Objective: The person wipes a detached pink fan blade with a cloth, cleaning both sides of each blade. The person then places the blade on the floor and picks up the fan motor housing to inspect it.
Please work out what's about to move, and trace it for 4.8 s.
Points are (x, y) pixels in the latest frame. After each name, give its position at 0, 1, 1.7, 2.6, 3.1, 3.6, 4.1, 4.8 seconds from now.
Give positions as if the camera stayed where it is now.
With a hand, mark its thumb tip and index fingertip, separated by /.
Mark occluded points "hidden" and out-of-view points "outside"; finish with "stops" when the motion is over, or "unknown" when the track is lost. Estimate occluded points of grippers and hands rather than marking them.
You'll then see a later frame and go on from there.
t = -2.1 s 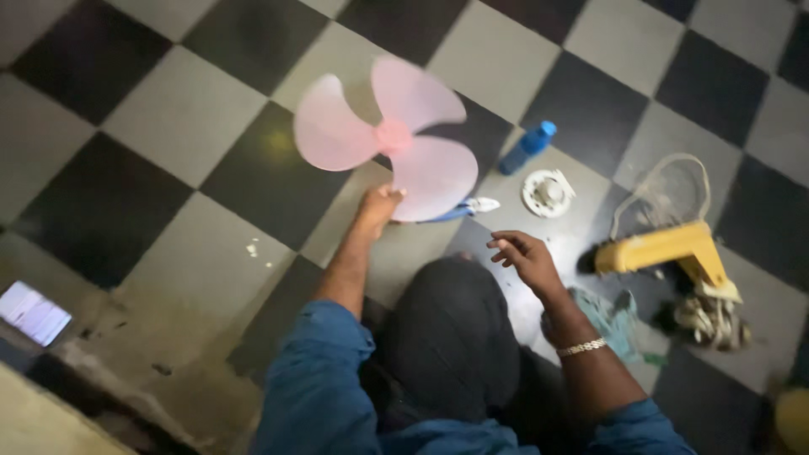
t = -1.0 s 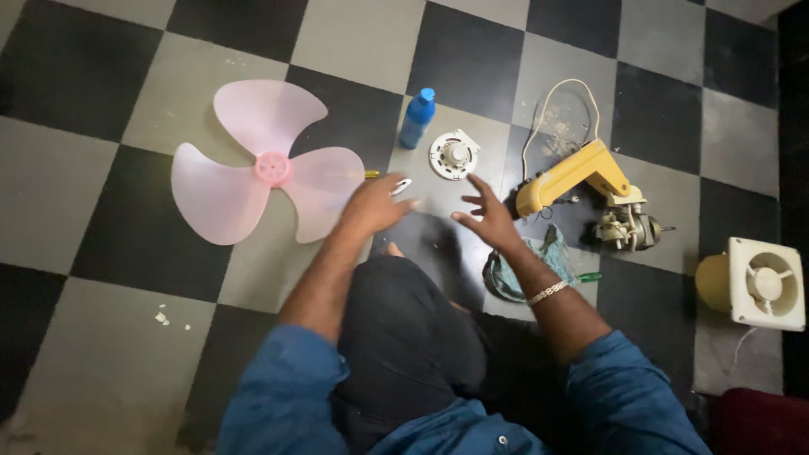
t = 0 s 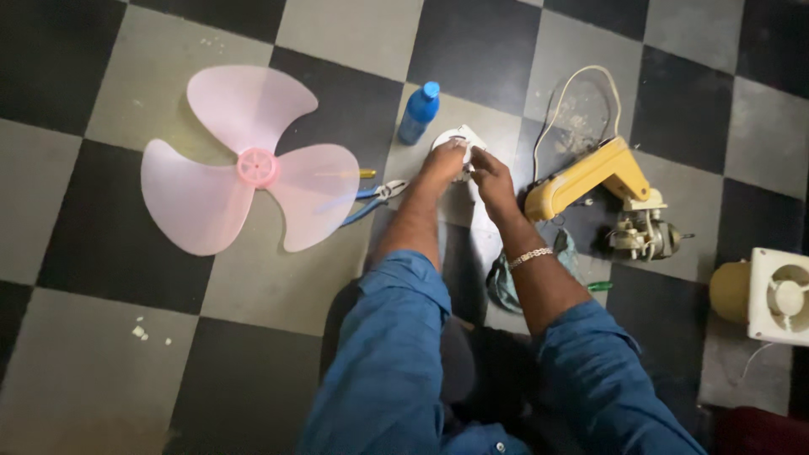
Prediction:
round white motor cover plate: (456, 145) (461, 166) (461, 166) (471, 161) (518, 211) (554, 290) (629, 289) (769, 297)
teal cleaning cloth: (518, 278) (518, 278) (518, 278) (518, 278) (518, 278) (518, 278) (590, 288) (677, 327)
white plastic ring nut: hidden (478, 187) hidden hidden (416, 204) stops
left hand: (475, 140)/(476, 140) (444, 189)/(441, 185) (455, 181)/(446, 173) (463, 175)/(442, 154) (489, 216)/(487, 211) (530, 281)/(527, 275) (528, 285)/(537, 264) (640, 314)/(659, 306)
right hand: (475, 172)/(473, 146) (466, 184)/(479, 168) (448, 194)/(451, 171) (485, 177)/(500, 165) (539, 225)/(556, 207) (570, 296)/(571, 295) (654, 291)/(645, 283) (801, 308)/(800, 281)

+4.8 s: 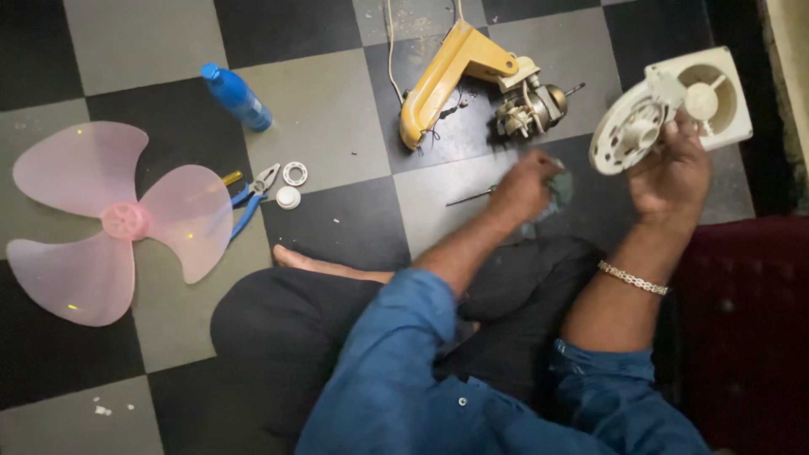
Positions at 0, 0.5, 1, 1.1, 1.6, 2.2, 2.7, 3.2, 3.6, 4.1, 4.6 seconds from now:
round white motor cover plate: (635, 126) (610, 114) (574, 153) (569, 153) (567, 149) (530, 163) (549, 192) (488, 240) (483, 226) (450, 244) (504, 233)
fan motor with yellow arm and cord: (503, 78) (503, 78) (501, 79) (502, 77) (498, 77) (452, 100) (468, 149) (439, 190) (429, 188) (418, 191) (440, 194)
teal cleaning cloth: (554, 196) (538, 210) (532, 230) stops
left hand: (545, 188)/(561, 172) (536, 196)/(533, 180) (517, 149)/(487, 109) (519, 149)/(494, 103) (502, 144)/(500, 106) (459, 162)/(452, 120) (448, 145)/(441, 116) (419, 138)/(452, 136) (407, 141)/(456, 135) (424, 137)/(467, 143) (445, 138)/(455, 147)
right hand: (668, 125)/(668, 93) (650, 111)/(649, 81) (591, 107)/(580, 120) (583, 107)/(573, 120) (566, 102)/(553, 115) (537, 104)/(527, 112) (565, 112)/(552, 125) (507, 143)/(495, 140) (499, 136)/(488, 135) (446, 165)/(446, 160) (479, 165)/(480, 159)

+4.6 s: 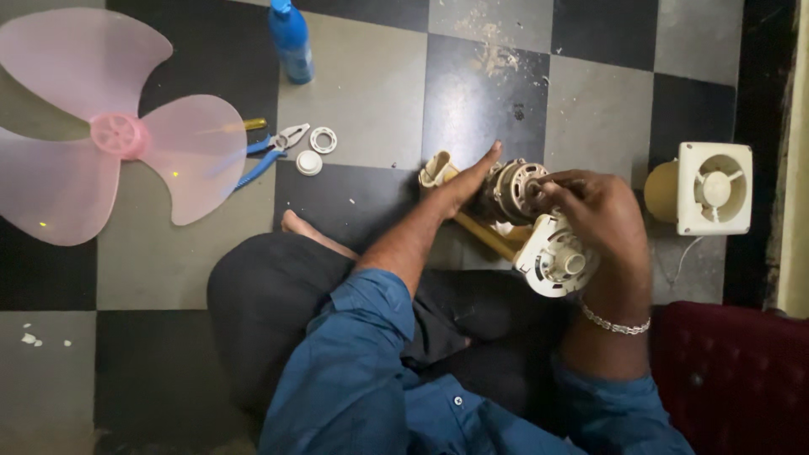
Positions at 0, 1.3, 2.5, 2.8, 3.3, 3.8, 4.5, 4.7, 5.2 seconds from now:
round white motor cover plate: (557, 257) (506, 243) (535, 269) (617, 240) (593, 185) (587, 204) (541, 197) (526, 199) (517, 204)
fan motor with yellow arm and cord: (504, 202) (492, 188) (482, 207) (486, 207) (486, 204) (488, 206) (480, 216) (476, 220) (473, 224)
left hand: (496, 148)/(490, 159) (488, 162)/(477, 177) (499, 180)/(492, 182) (500, 181)/(485, 175) (501, 176)/(483, 172) (506, 174)/(501, 187) (507, 162)/(508, 187) (502, 156)/(507, 174) (496, 145)/(506, 180)
right hand: (546, 185)/(543, 179) (535, 177)/(531, 186) (528, 205)/(524, 194) (645, 188)/(606, 190) (621, 159)/(599, 156) (585, 239)/(578, 210) (530, 236)/(524, 241) (532, 232)/(529, 242) (529, 234)/(548, 230)

